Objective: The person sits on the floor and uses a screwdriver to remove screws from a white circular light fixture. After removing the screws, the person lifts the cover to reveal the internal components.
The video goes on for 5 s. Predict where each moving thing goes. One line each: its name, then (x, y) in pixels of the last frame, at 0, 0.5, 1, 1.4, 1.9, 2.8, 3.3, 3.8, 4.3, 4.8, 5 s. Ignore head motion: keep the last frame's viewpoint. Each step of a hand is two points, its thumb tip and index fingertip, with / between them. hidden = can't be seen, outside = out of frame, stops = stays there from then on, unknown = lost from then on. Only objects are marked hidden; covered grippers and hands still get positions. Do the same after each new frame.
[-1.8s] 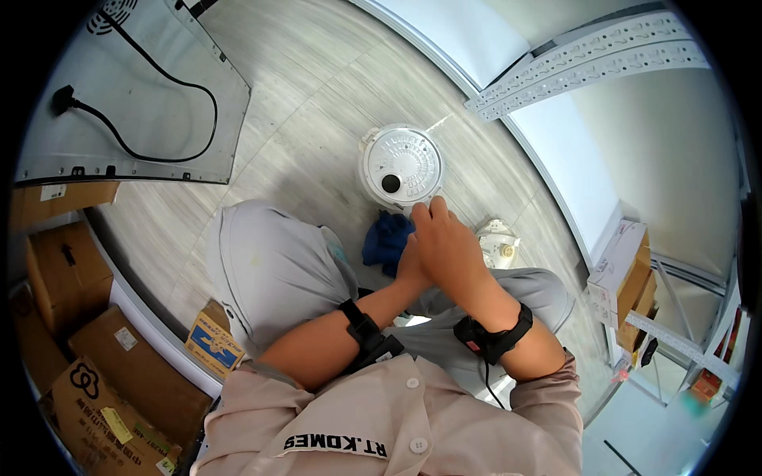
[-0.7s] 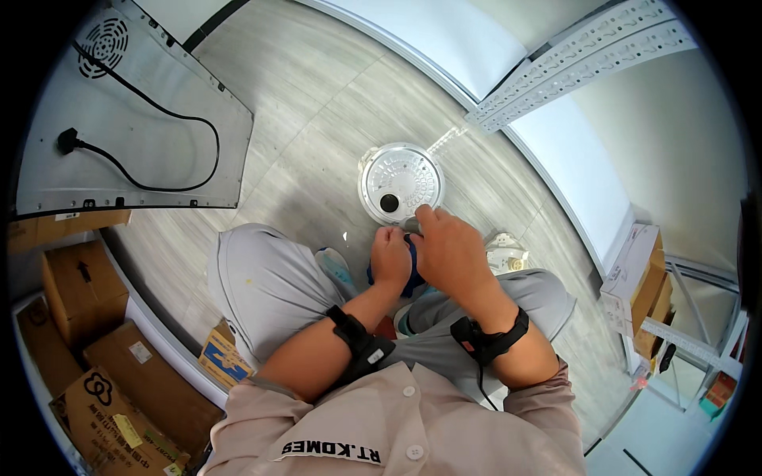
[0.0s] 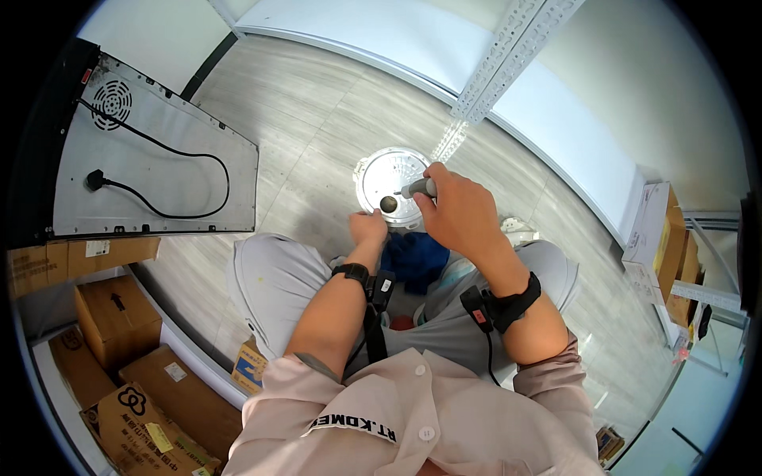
white round fixture with metal plate: (395, 186) (409, 184) (423, 177) stops
gray electric screwdriver: (420, 187) (429, 185) (454, 191) (456, 188) (453, 188) (452, 188) (451, 188) (452, 189) (449, 198) stops
left hand: (379, 210)/(367, 216) (421, 214)/(425, 227) (438, 205)/(430, 204) (418, 203)/(415, 201) (415, 211)/(413, 210) (415, 215)/(415, 212) stops
right hand: (420, 198)/(433, 182) (429, 194)/(440, 177) (460, 199)/(464, 183) (459, 196)/(466, 180) (458, 198)/(464, 181) (461, 197)/(462, 180) (458, 198)/(459, 182) (458, 199)/(458, 182) (457, 207)/(459, 189) stops

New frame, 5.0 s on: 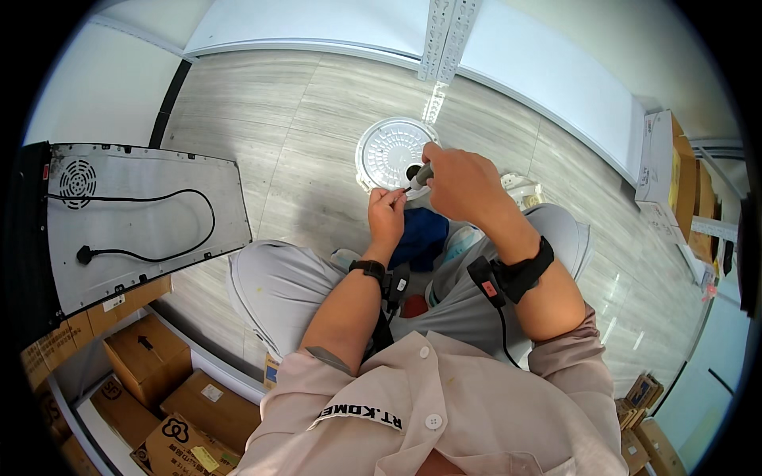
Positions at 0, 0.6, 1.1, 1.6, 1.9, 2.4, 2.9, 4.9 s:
right hand: (435, 183)/(433, 164) (433, 185)/(431, 166) (425, 188)/(421, 173) (395, 196)/(426, 183) (396, 197)/(396, 169) (401, 197)/(407, 180) (401, 197)/(414, 183) (415, 214)/(416, 198)

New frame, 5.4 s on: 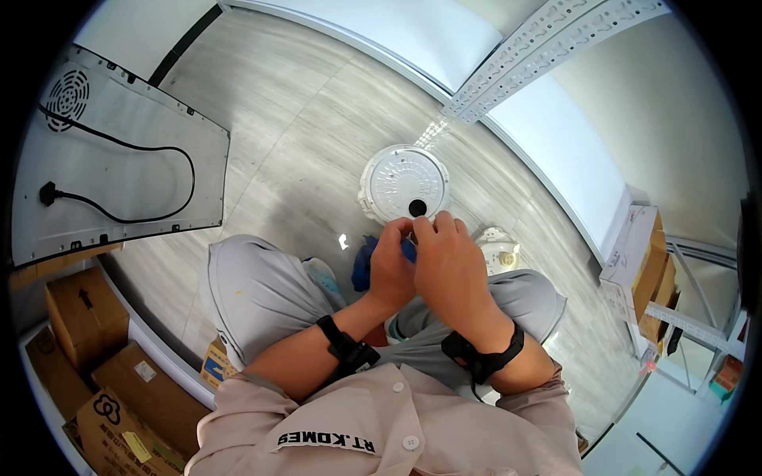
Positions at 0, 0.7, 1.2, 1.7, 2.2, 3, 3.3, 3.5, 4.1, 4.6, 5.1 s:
white round fixture with metal plate: (405, 186) (405, 186) (405, 186) (406, 187) (406, 186) (400, 191) (407, 196) (409, 198) (412, 196) stops
gray electric screwdriver: hidden hidden hidden hidden hidden (436, 211) (443, 210) (452, 207) (450, 207) (441, 206) (435, 207)
left hand: (431, 247)/(415, 225) (431, 245)/(416, 214) (421, 237)/(412, 214) (386, 230)/(370, 208) (380, 210)/(359, 188) (394, 234)/(366, 220) (398, 248)/(378, 236) (386, 227)/(370, 218) (390, 198)/(385, 196) (395, 228)/(396, 224) (390, 231)/(393, 226)
right hand: (424, 246)/(422, 232) (418, 243)/(422, 230) (412, 238)/(419, 232) (426, 234)/(429, 231) (407, 236)/(421, 232) (432, 219)/(449, 215) (442, 215)/(458, 212) (451, 210)/(467, 211) (454, 209)/(468, 208) (448, 203)/(460, 201) (443, 205)/(453, 201)

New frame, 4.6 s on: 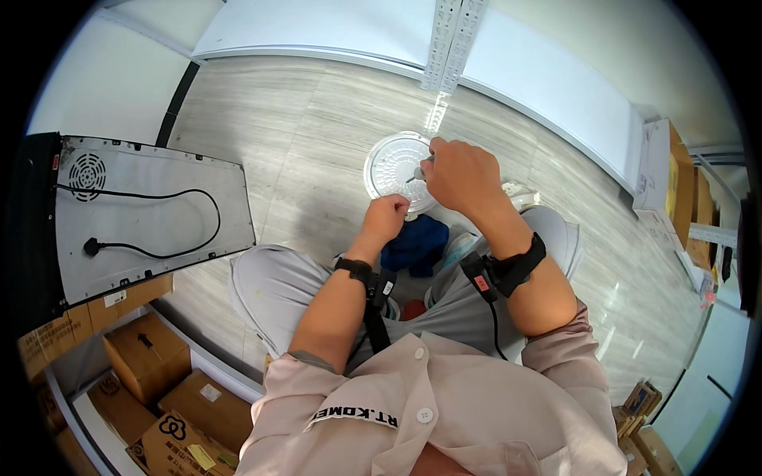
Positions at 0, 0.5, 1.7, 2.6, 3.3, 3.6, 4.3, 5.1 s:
gray electric screwdriver: (423, 169) (418, 172) (418, 175) (417, 189) (414, 197) stops
right hand: (427, 164)/(439, 159) (424, 168)/(435, 162) (422, 171)/(435, 165) (424, 182)/(434, 176) (422, 192)/(428, 184) (422, 192)/(429, 184) (422, 192)/(429, 184) (416, 201)/(418, 191)

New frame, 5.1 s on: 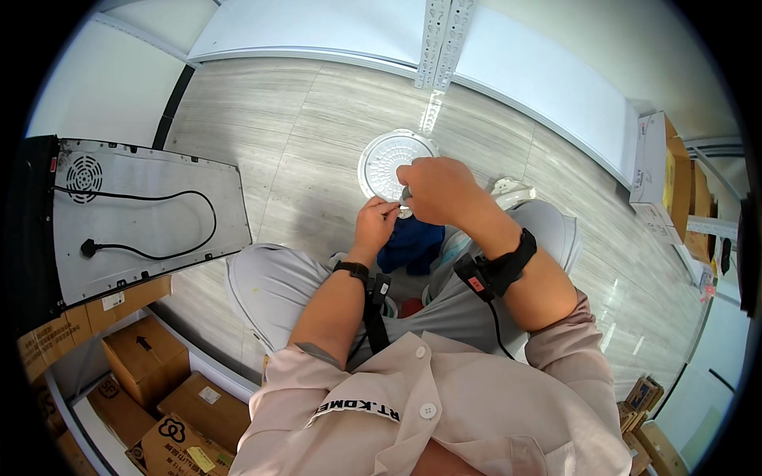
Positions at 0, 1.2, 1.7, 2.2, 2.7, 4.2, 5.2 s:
left hand: (397, 210)/(396, 204) (400, 202)/(394, 200) (406, 215)/(424, 206) (406, 216)/(416, 213) (405, 210)/(411, 205) (414, 217)/(418, 216) (412, 217)/(396, 219)
right hand: (411, 197)/(412, 187) (395, 215)/(393, 201) (398, 218)/(405, 195) (396, 217)/(408, 208) (400, 219)/(395, 202) (404, 217)/(405, 210) (417, 216)/(418, 206)

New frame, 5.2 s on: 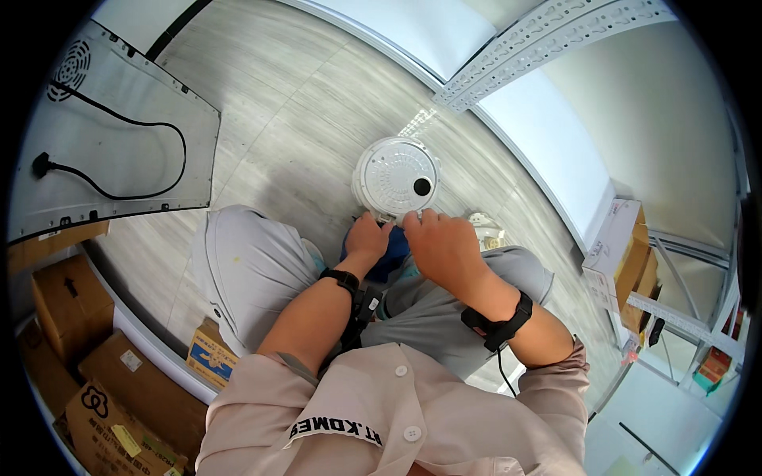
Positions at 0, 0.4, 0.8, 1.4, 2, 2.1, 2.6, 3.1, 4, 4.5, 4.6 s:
white round fixture with metal plate: (395, 178) (395, 178) (395, 178) (395, 178) (395, 178) (398, 177) (394, 175) (382, 171) (390, 174) stops
left hand: (390, 225)/(371, 222) (391, 225)/(373, 222) (390, 225)/(374, 221) (391, 222)/(373, 220) (380, 212)/(357, 190) (375, 200)/(347, 178) (365, 193)/(351, 186) (368, 203)/(343, 196) (362, 180)/(360, 177) (372, 184)/(368, 178) (377, 182)/(372, 176)
right hand: (416, 234)/(420, 224) (399, 230)/(410, 218) (398, 228)/(408, 215) (391, 231)/(403, 216) (389, 222)/(404, 218) (393, 214)/(410, 212) (433, 185)/(447, 187) (430, 183)/(444, 186) (428, 184)/(439, 182) (437, 170)/(443, 169) (449, 164)/(453, 166)

